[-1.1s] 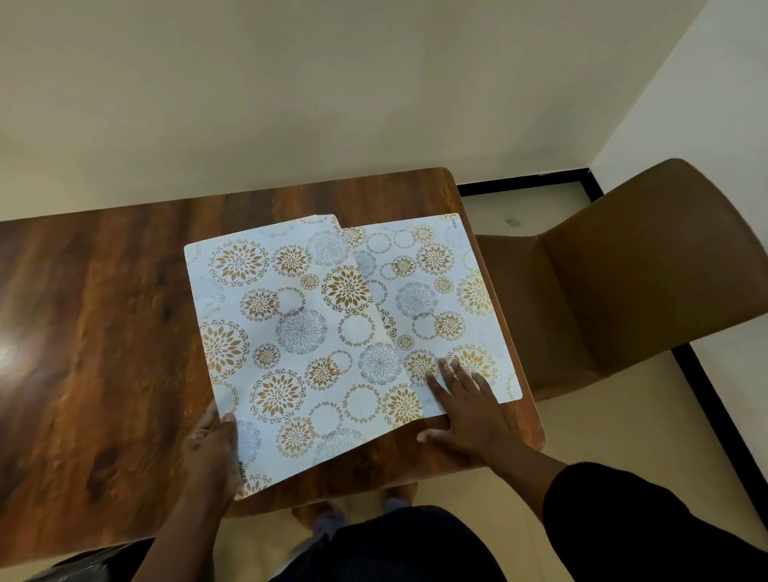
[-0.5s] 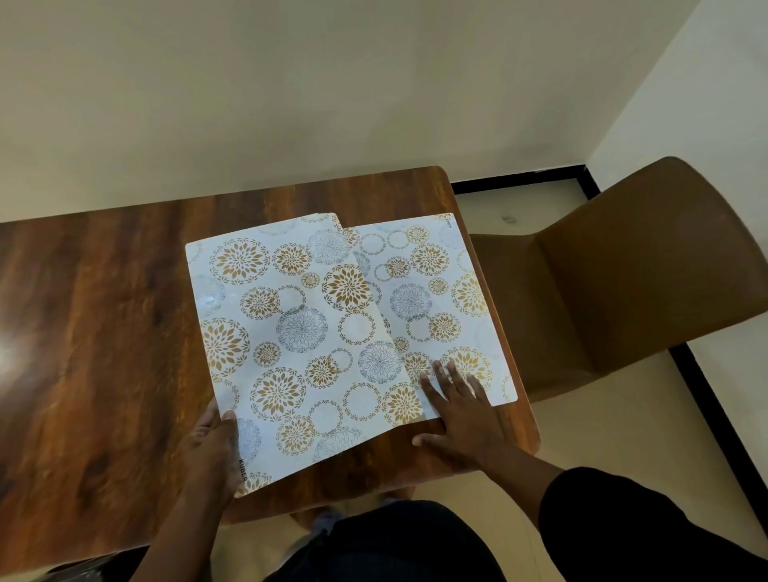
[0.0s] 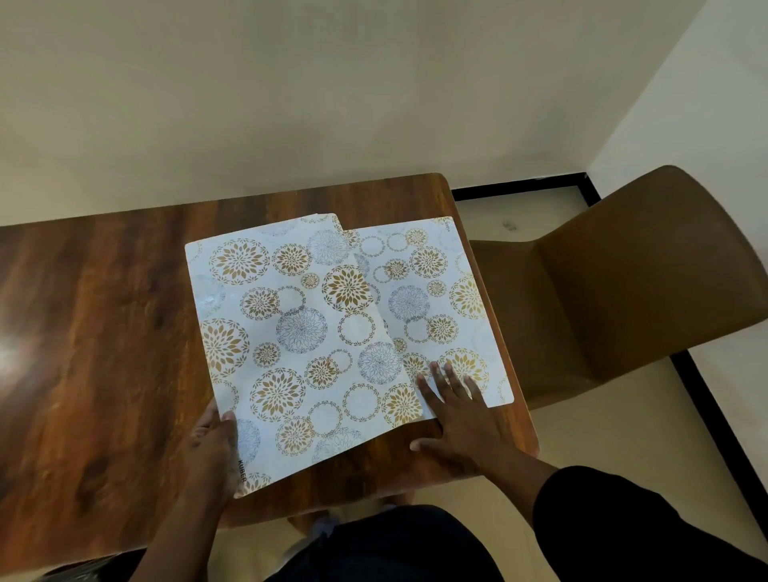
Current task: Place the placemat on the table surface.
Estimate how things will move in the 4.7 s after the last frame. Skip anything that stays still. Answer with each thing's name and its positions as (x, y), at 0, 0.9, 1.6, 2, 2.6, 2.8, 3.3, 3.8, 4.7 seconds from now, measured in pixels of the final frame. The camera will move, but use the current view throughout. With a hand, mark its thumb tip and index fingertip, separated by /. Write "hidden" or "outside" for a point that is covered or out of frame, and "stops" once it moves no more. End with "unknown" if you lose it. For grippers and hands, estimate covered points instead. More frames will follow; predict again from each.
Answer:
white placemat with gold and grey floral circles: (305, 341) (286, 344) (151, 356) (40, 360) outside outside outside outside outside
left hand: (231, 418)/(233, 393) (212, 425)/(213, 401) (61, 433)/(75, 413) outside outside outside outside outside outside
right hand: (410, 442)/(422, 376) (403, 352)/(402, 356) (242, 365)/(240, 349) (147, 376)/(137, 367) (50, 387)/(38, 382) (34, 402)/(29, 387) (21, 407)/(42, 358) (27, 407)/(44, 357) (19, 403)/(28, 353)

